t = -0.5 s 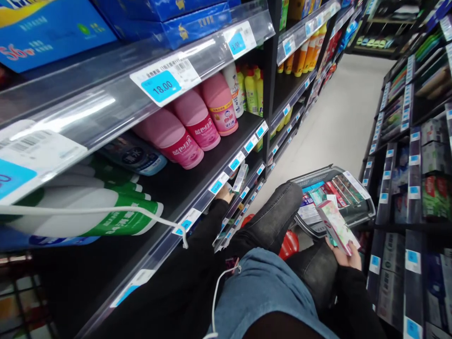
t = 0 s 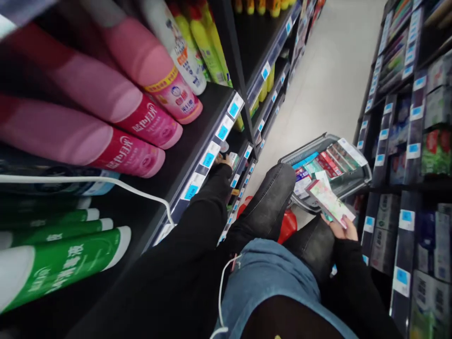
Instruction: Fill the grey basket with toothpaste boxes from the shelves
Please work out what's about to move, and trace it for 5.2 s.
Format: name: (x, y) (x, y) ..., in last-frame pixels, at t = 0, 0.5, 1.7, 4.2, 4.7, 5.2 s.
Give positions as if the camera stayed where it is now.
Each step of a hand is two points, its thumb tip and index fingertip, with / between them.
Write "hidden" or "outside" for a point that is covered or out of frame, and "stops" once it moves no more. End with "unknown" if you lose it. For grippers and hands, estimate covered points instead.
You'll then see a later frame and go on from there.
right hand: (343, 213)/(338, 203) (347, 214)/(341, 204) (345, 215)/(339, 203) (323, 227)/(325, 224) stops

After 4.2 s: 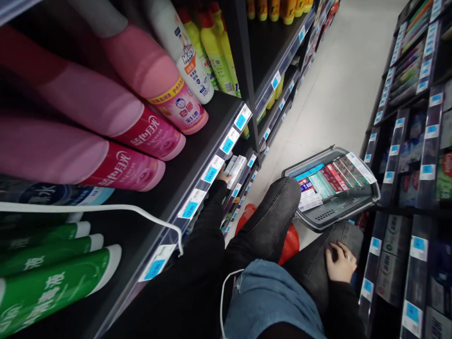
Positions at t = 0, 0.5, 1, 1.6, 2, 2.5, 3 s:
mint green toothpaste box: hidden hidden hidden (340, 235) (323, 260) (334, 215) (320, 180)
right hand: (328, 249)/(331, 245) (328, 249)/(330, 244) (328, 247)/(329, 243) (437, 271)/(382, 240) (371, 277)/(350, 268) (338, 230)/(338, 228) (327, 188)/(327, 187)

